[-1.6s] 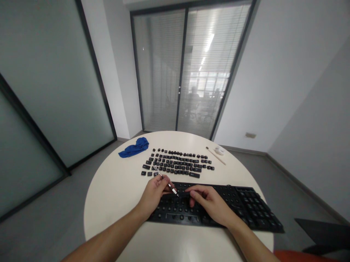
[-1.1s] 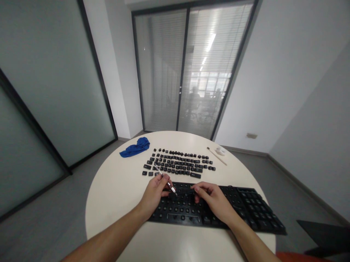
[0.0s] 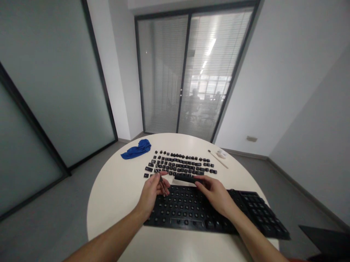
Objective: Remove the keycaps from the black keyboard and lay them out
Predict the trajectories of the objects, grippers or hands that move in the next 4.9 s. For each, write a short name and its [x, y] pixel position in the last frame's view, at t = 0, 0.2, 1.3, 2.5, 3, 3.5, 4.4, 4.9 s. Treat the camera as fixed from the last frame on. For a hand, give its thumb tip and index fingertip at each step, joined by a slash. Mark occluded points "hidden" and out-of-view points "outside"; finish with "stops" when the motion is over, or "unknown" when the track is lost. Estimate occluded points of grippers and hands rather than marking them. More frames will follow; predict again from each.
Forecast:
black keyboard: [213, 210] [213, 210] [213, 210] [202, 215] [178, 211] [180, 213] stops
keycap puller: [161, 182] [160, 181] [153, 169] [164, 190] [160, 189] [155, 183] [167, 187] [167, 192]
long black spacebar keycap: [185, 178] [177, 177] [171, 180] [171, 180] [172, 187] [170, 179] [173, 186] [173, 186]
left hand: [160, 172]/[167, 174] [160, 171]/[166, 171] [154, 168]/[157, 164] [170, 190]/[172, 191] [165, 180]/[168, 177] [160, 172]/[161, 170] [170, 190]/[171, 183] [172, 188]/[169, 189]
right hand: [196, 182]/[194, 178] [186, 179]/[185, 175] [181, 183]/[178, 178] [189, 199]/[186, 190] [170, 190]/[172, 186] [177, 184]/[177, 181] [180, 184]/[177, 184] [177, 195]/[177, 201]

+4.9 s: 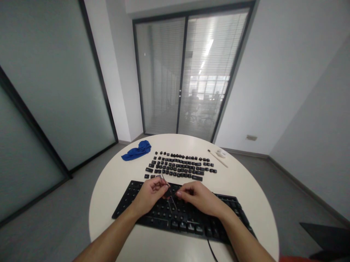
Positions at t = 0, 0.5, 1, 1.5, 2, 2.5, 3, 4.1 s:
keycap puller: [167, 191] [170, 194] [173, 202] [175, 207] [172, 203] [163, 189] [163, 195] [163, 194]
small black keycap: [174, 224] [174, 224] [174, 224] [174, 224] [174, 224] [173, 209] [175, 201] [181, 191]
left hand: [172, 187]/[169, 188] [175, 195]/[175, 198] [176, 210]/[176, 211] [175, 215]/[178, 217] [178, 209]/[176, 215] [170, 186]/[169, 190] [172, 192]/[173, 197] [173, 191]/[175, 193]
right hand: [177, 193]/[177, 200] [178, 195]/[176, 197] [178, 195]/[176, 197] [178, 197]/[176, 198] [181, 225]/[176, 219] [171, 223]/[174, 213] [176, 206]/[174, 204] [178, 196]/[177, 190]

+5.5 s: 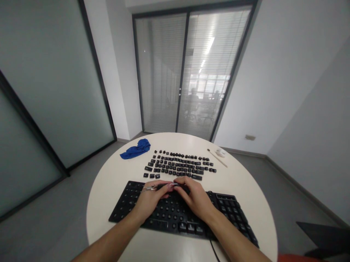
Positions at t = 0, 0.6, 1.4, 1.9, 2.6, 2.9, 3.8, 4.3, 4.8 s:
keycap puller: [160, 187] [164, 189] [165, 190] [156, 184] [147, 177] stops
long black spacebar keycap: [173, 185] [173, 185] [173, 185] [173, 185] [173, 185] [171, 184] [170, 182] [171, 177] [169, 181]
left hand: [172, 184]/[173, 183] [175, 186]/[176, 185] [176, 191]/[179, 189] [167, 181]/[169, 180] [157, 172]/[157, 175] stops
right hand: [177, 188]/[175, 184] [175, 187]/[174, 183] [181, 181]/[179, 180] [188, 177]/[183, 180] [177, 185]/[176, 186] [179, 184]/[177, 184] [176, 183]/[175, 183] [177, 178]/[177, 180] [175, 185]/[175, 180]

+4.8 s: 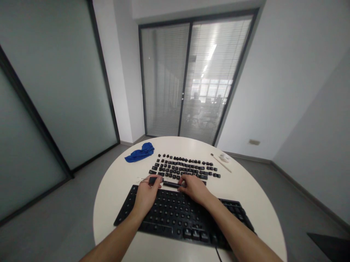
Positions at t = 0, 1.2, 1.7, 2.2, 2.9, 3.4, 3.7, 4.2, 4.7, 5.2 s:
keycap puller: [153, 180] [153, 180] [152, 180] [150, 179] [152, 180] [160, 185] [166, 189] [167, 191] [170, 192] [181, 203]
left hand: [162, 176]/[162, 179] [162, 175]/[161, 178] [162, 176]/[161, 178] [160, 173]/[158, 176] [162, 174]/[160, 177] [169, 182]/[169, 182] [174, 188]/[175, 185] [176, 191]/[178, 192] [179, 194]/[178, 195] [188, 210]/[188, 211]
right hand: [180, 189]/[180, 184] [178, 187]/[178, 183] [178, 185]/[179, 182] [178, 185]/[178, 181] [197, 187]/[195, 182] [196, 190]/[190, 184] [195, 190]/[190, 186] [195, 190]/[190, 182] [196, 190]/[191, 181] [200, 237]/[189, 207]

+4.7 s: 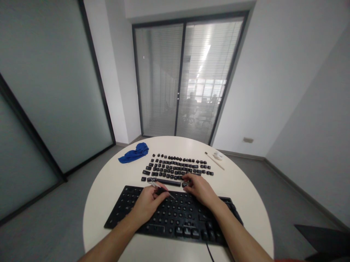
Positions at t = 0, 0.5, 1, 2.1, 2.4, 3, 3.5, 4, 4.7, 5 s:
keycap puller: [160, 191] [171, 201] [176, 217] [175, 220] [171, 210] [167, 202] [167, 197] stops
small black keycap: [179, 231] [179, 231] [179, 231] [180, 225] [181, 223] [180, 203] [181, 200] [182, 198] [194, 186] [192, 186]
left hand: [168, 193]/[168, 193] [177, 208]/[177, 209] [182, 225]/[180, 224] [184, 229]/[183, 232] [180, 215]/[179, 215] [177, 202]/[176, 204] [176, 198]/[175, 199] stops
right hand: [187, 188]/[183, 179] [188, 234]/[178, 204] [186, 247]/[178, 211] [182, 243]/[183, 232] [182, 232]/[180, 223] [184, 205]/[180, 205] [182, 204]/[177, 200] [181, 201]/[178, 195] [194, 189]/[192, 185] [194, 189]/[191, 187]

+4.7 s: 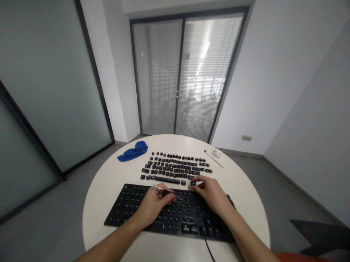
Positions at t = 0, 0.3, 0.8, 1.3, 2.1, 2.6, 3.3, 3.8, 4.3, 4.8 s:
black keyboard: [174, 213] [174, 213] [171, 209] [170, 207] stops
keycap puller: [166, 193] [165, 193] [164, 192] [163, 191] [170, 198] [177, 209] [176, 212] [173, 210] [169, 198] [171, 202]
left hand: [176, 194]/[173, 194] [175, 196]/[174, 196] [172, 196]/[171, 195] [171, 194]/[170, 193] [177, 201]/[176, 206] [183, 217]/[181, 218] [182, 221]/[184, 222] [180, 217]/[184, 218] [176, 201]/[176, 210] [178, 203]/[176, 213]
right hand: [193, 186]/[191, 182] [193, 186]/[190, 184] [190, 185]/[187, 180] [189, 185]/[186, 179] [186, 207]/[182, 201] [187, 207]/[183, 203] [188, 216]/[181, 218] [184, 225]/[180, 218] [179, 232]/[178, 219] [189, 215]/[183, 215]

